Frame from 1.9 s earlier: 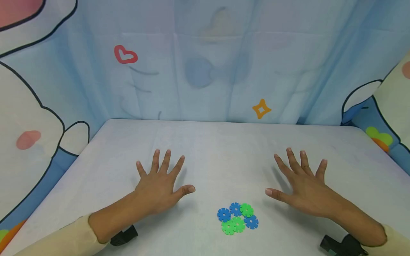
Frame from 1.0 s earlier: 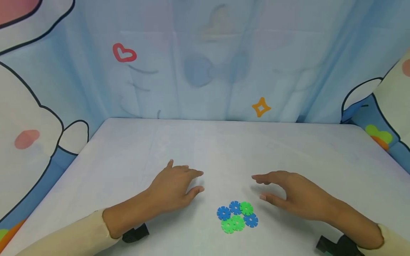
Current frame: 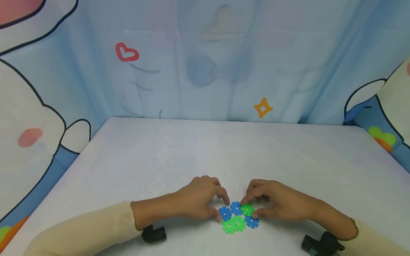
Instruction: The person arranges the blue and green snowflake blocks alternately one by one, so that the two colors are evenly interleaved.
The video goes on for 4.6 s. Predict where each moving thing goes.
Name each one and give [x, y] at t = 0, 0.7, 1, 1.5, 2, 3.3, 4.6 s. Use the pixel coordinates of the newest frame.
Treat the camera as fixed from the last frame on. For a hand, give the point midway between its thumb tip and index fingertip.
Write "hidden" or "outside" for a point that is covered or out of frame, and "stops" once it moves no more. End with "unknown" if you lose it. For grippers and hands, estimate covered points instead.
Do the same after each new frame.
blue snowflake block: [225, 213] [226, 212] [226, 212] [225, 213] [223, 213] [224, 206] [225, 203]
left hand: [237, 211] [238, 213] [238, 213] [237, 213] [235, 212] [236, 205] [237, 201]

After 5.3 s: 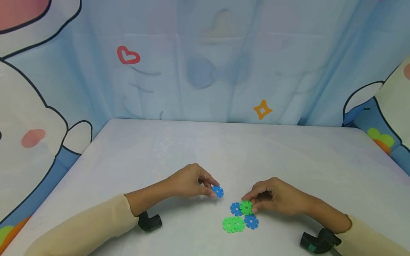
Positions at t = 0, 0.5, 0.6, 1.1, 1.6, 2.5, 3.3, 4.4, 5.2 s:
blue snowflake block: [218, 192] [219, 193] [219, 193] [219, 194] [217, 192] [211, 180] [202, 171] stops
green snowflake block: [246, 208] [243, 210] [243, 210] [244, 212] [243, 202] [233, 186] [217, 169] [213, 168] [212, 169]
left hand: [229, 191] [229, 192] [229, 192] [229, 192] [228, 190] [222, 178] [214, 169] stops
right hand: [258, 203] [253, 209] [253, 210] [253, 211] [253, 200] [246, 182] [230, 166] [224, 168] [224, 169]

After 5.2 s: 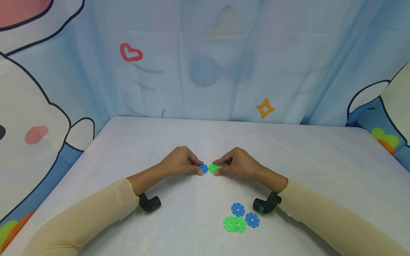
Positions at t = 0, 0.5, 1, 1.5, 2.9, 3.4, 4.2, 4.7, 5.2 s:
left hand: [214, 168] [214, 168] [214, 168] [214, 168] [220, 166] [226, 167] stops
right hand: [225, 168] [225, 168] [225, 168] [225, 168] [233, 171] [246, 201] [246, 207] stops

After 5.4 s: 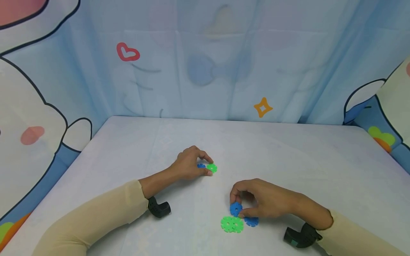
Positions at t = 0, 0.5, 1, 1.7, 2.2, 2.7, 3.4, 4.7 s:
blue snowflake block: [236, 209] [234, 208] [233, 209] [231, 191] [227, 169] [225, 167] stops
right hand: [245, 208] [243, 206] [244, 207] [241, 189] [237, 168] [236, 167] stops

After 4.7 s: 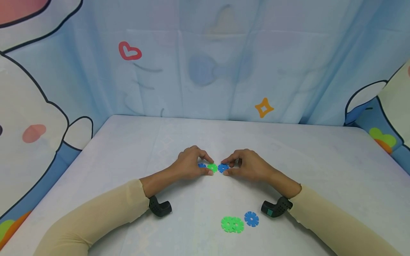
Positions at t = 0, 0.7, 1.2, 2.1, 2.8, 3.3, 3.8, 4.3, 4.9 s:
green snowflake block: [228, 224] [228, 224] [228, 224] [228, 224] [228, 224] [228, 224] [228, 223] [228, 224] [229, 215]
left hand: [224, 167] [224, 166] [224, 166] [224, 167] [232, 166] stops
right hand: [234, 167] [234, 167] [234, 167] [234, 167] [236, 163] [232, 206] [235, 223] [236, 224] [237, 214]

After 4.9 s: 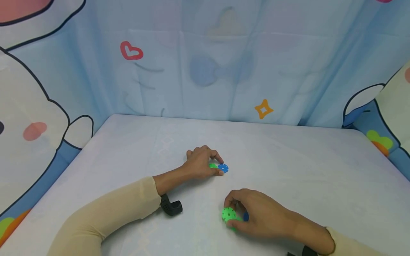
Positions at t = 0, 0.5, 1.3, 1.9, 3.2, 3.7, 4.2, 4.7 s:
green snowflake block: [229, 215] [232, 203] [239, 171] [236, 167] [234, 168] stops
right hand: [237, 214] [240, 203] [248, 171] [246, 166] [243, 167] [243, 167] [250, 175] [256, 205]

